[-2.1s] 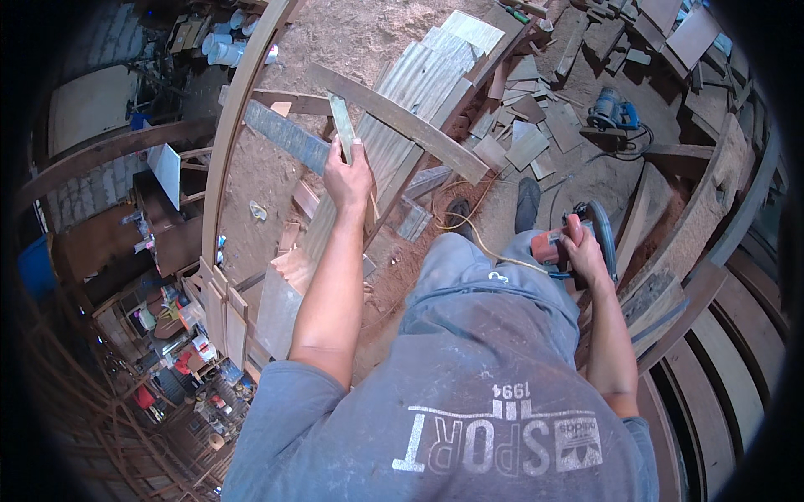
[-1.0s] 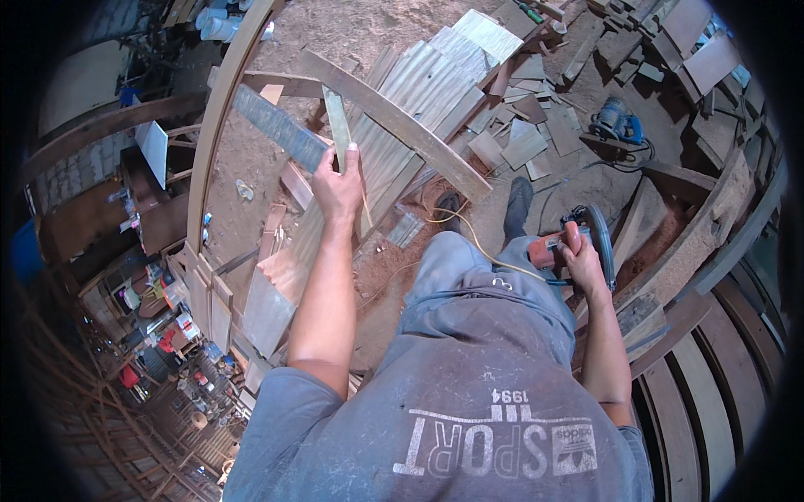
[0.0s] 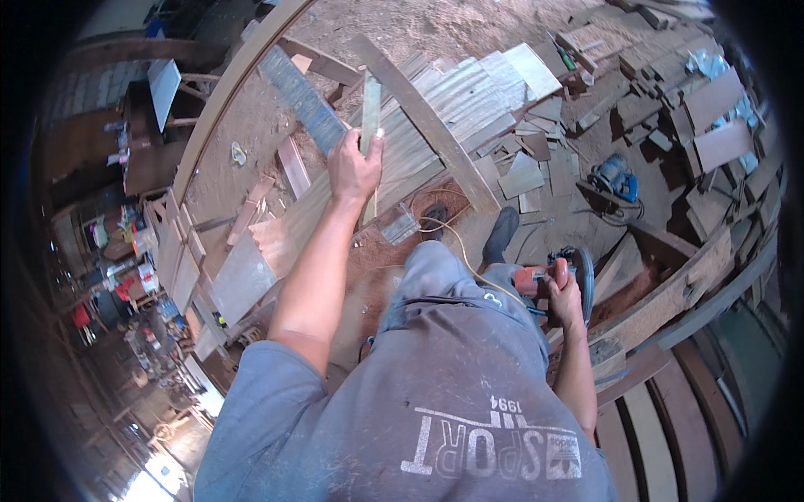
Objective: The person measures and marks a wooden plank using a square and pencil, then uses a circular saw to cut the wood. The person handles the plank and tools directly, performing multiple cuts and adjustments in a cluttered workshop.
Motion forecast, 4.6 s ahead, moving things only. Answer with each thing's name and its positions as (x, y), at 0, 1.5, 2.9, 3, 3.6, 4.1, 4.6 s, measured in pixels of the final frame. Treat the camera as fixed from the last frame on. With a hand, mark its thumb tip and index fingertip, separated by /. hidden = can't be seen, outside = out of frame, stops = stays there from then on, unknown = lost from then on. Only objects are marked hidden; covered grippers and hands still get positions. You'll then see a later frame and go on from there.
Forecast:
red and blue circular saw: (557, 282) (587, 228) (504, 164) (505, 162) (495, 146) (487, 136) (478, 127)
left hand: (382, 133)/(366, 136) (389, 138)/(367, 129) (391, 145)/(371, 137) stops
right hand: (549, 276)/(559, 272) (597, 267)/(607, 251) (509, 202)/(527, 195) (507, 198)/(525, 189) (495, 177)/(513, 173) (482, 159)/(500, 157) (470, 142)/(486, 136)

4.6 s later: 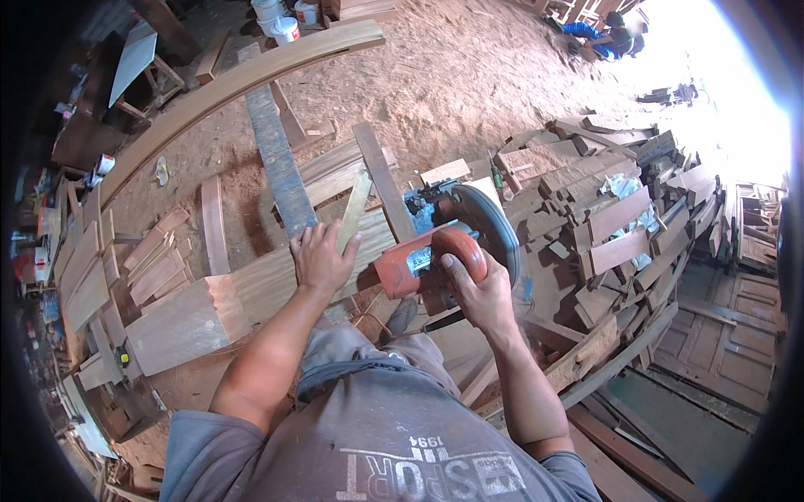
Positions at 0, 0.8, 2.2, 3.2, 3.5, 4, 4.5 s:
red and blue circular saw: (450, 247) (439, 233) (418, 204) (524, 328) (469, 326) (462, 336) (455, 313)
braced wooden square guide: (357, 202) (357, 202) (369, 151) (346, 201) (328, 203) (307, 219) (315, 214)
left hand: (356, 238)/(336, 223) (357, 237)/(338, 222) (348, 239)/(333, 219) (349, 228)/(329, 214) (330, 232)/(316, 219) (308, 241)/(297, 224) (319, 241)/(307, 227)
right hand: (445, 259)/(450, 253) (438, 234)/(443, 228) (409, 176)/(418, 181) (524, 330)/(518, 324) (470, 316)/(470, 318) (448, 323)/(458, 327) (475, 219)/(459, 215)

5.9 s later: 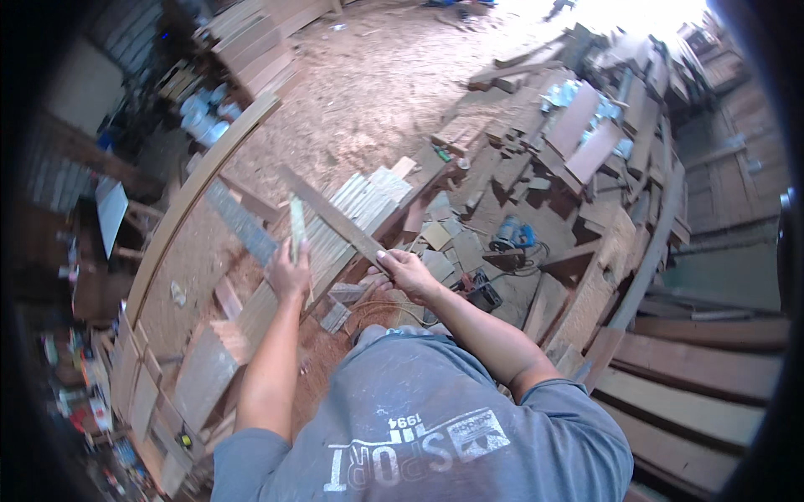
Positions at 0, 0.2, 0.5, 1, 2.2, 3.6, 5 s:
braced wooden square guide: (301, 233) (333, 245) (530, 213) (588, 263) hidden hidden hidden
light wooden plank: (308, 261) (308, 261) (308, 261) (308, 261) (313, 269) (330, 320) (315, 428)
left hand: (298, 243)/(286, 239) (282, 247)/(278, 240) (297, 246)/(286, 243) (302, 253)/(280, 247) (294, 321)/(309, 323) (320, 353)/(309, 342) (299, 440)/(311, 430)
right hand: (378, 253)/(370, 261) (413, 255)/(402, 261) (567, 278)/(555, 280) (600, 310)/(592, 318) (383, 194)/(390, 197) (450, 275)/(434, 263) (309, 426)/(328, 414)

